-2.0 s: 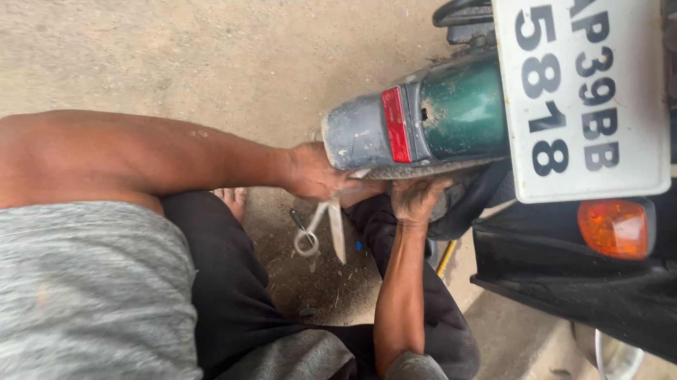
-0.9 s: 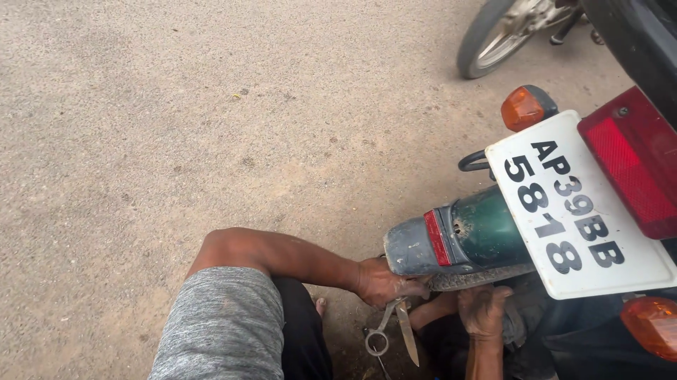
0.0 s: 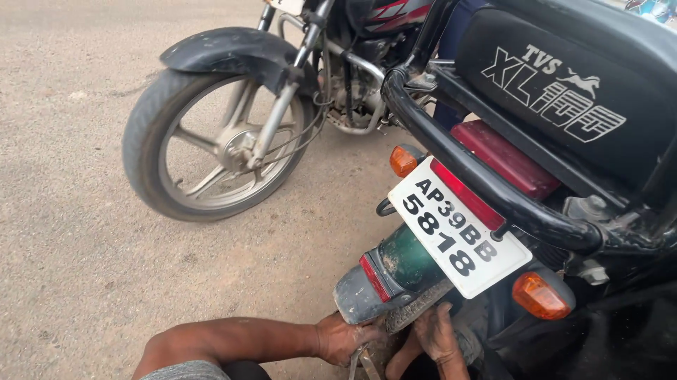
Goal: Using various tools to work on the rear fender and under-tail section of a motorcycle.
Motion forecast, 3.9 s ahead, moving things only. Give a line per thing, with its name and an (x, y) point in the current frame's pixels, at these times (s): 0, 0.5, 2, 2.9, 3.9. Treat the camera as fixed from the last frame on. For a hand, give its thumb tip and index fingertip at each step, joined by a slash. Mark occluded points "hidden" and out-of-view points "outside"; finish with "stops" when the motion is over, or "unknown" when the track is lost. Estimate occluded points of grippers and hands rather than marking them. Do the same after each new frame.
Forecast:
metal scissors: (361, 361) (366, 358) (352, 349) (342, 346) (342, 343)
left hand: (352, 353)/(385, 336) (361, 345)/(390, 326) (364, 319)/(372, 313) (350, 318)/(358, 310) (348, 320)/(359, 310)
right hand: (449, 305)/(413, 289) (453, 296)/(421, 275) (450, 290)/(426, 258) (447, 284)/(421, 260) (449, 280)/(420, 260)

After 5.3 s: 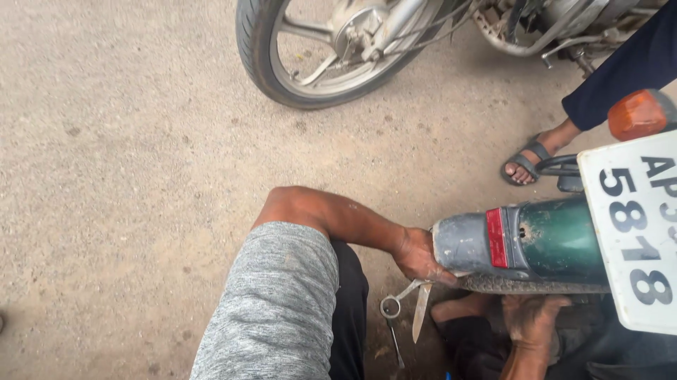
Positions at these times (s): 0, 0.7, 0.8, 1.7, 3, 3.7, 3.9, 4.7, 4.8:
left hand: (426, 277)/(453, 283) (428, 287)/(449, 285) (427, 287)/(450, 285) (444, 283)/(454, 278) (419, 284)/(444, 283) (420, 280)/(443, 281) (420, 277)/(444, 281) (427, 280)/(440, 281) (435, 283)/(443, 283)
right hand: (568, 303)/(541, 257) (565, 308)/(531, 265) (567, 309)/(529, 263) (560, 307)/(516, 265) (557, 305)/(519, 271) (558, 304)/(522, 265) (560, 304)/(520, 265) (523, 276)/(505, 266) (522, 277)/(503, 268)

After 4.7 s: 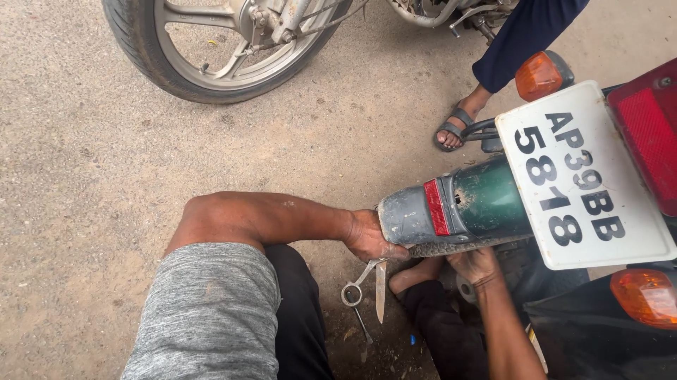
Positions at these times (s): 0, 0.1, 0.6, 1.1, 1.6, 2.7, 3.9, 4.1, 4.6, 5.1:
metal scissors: (371, 278) (372, 281) (368, 285) (363, 289) (361, 289) (361, 294) (365, 266) stops
left hand: (385, 256)/(397, 253) (392, 258)/(400, 255) (391, 262)/(408, 256) (370, 273)/(395, 272) (379, 276)/(388, 277) (380, 273)/(385, 272) (376, 244)/(386, 238) (380, 240)/(387, 233) (377, 241)/(383, 234) (375, 243)/(384, 235)
right hand: (470, 230)/(454, 225) (469, 232)/(452, 227) (466, 238)/(448, 232) (453, 248)/(432, 238) (452, 249)/(431, 240) (465, 252)/(437, 236) (465, 228)/(445, 215) (392, 263)/(389, 266) (404, 254)/(418, 241) (474, 221)/(472, 211)

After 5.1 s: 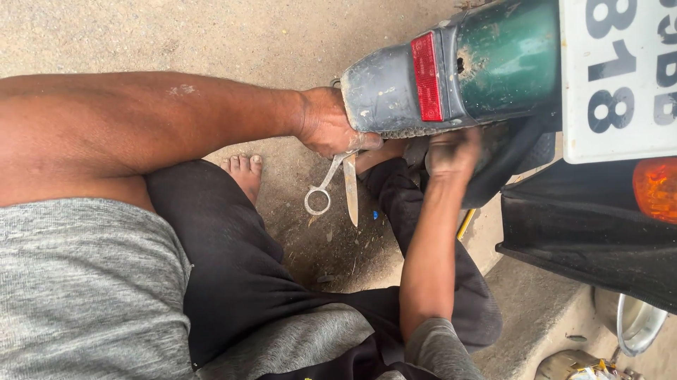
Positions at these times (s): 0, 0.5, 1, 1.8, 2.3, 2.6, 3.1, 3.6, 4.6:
right hand: (472, 116)/(471, 103) (441, 110)/(440, 101) (449, 109)/(439, 92) (448, 123)/(465, 117) (475, 142)/(439, 115) (473, 138)/(441, 107) (477, 143)/(446, 102) (475, 142)/(450, 102) (480, 149)/(451, 103)

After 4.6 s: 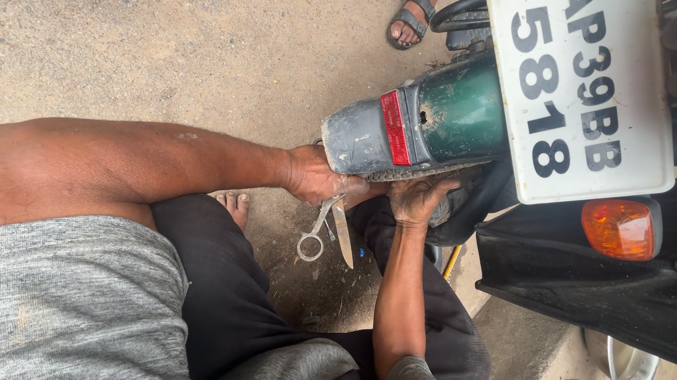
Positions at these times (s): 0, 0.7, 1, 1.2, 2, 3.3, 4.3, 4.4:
metal scissors: (330, 218) (331, 219) (332, 218) (332, 219) (327, 220) (339, 232) (330, 237) (332, 238)
left hand: (342, 193)/(359, 186) (337, 195)/(356, 186) (335, 195)/(357, 186) (337, 195)/(357, 187) (339, 195)/(353, 186) (355, 209)/(363, 204) (337, 213)/(363, 208) (338, 215)/(364, 209)
right hand: (458, 185)/(431, 145) (458, 181)/(434, 144) (458, 181)/(434, 144) (459, 180)/(432, 143) (459, 178)/(433, 142) (444, 161)/(426, 159) (429, 174)/(404, 164) (429, 174)/(404, 164)

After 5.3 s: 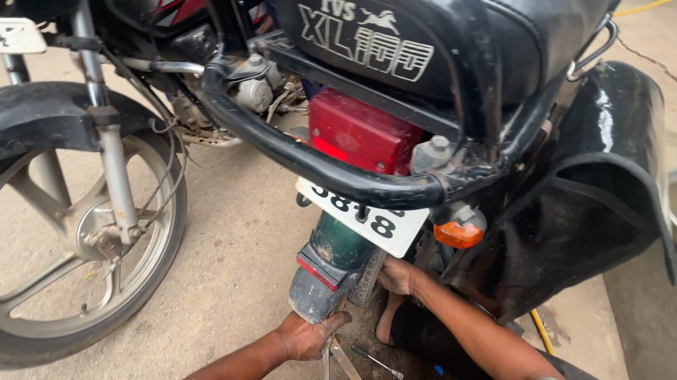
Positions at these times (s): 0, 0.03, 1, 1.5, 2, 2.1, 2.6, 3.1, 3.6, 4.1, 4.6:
metal scissors: (334, 357) (335, 357) (320, 349) (323, 353) (328, 357) (328, 363) (316, 350) (291, 351) (327, 329) stops
left hand: (324, 344)/(349, 319) (325, 344)/(349, 320) (337, 352)/(351, 314) (334, 338)/(350, 317) (334, 334)/(353, 305) (334, 338)/(350, 306) (330, 321)/(339, 297) (314, 323)/(314, 309) (324, 301)/(328, 279) (336, 265)/(326, 243) (331, 257)/(316, 244)
right hand: (370, 252)/(355, 257) (369, 253)/(354, 258) (374, 250)/(358, 248) (378, 250)/(360, 249) (378, 248)/(363, 249) (374, 261)/(365, 265) (351, 289)/(366, 269) (345, 283)/(357, 261) (375, 224)/(351, 215) (366, 232)/(342, 224) (358, 247)/(342, 232)

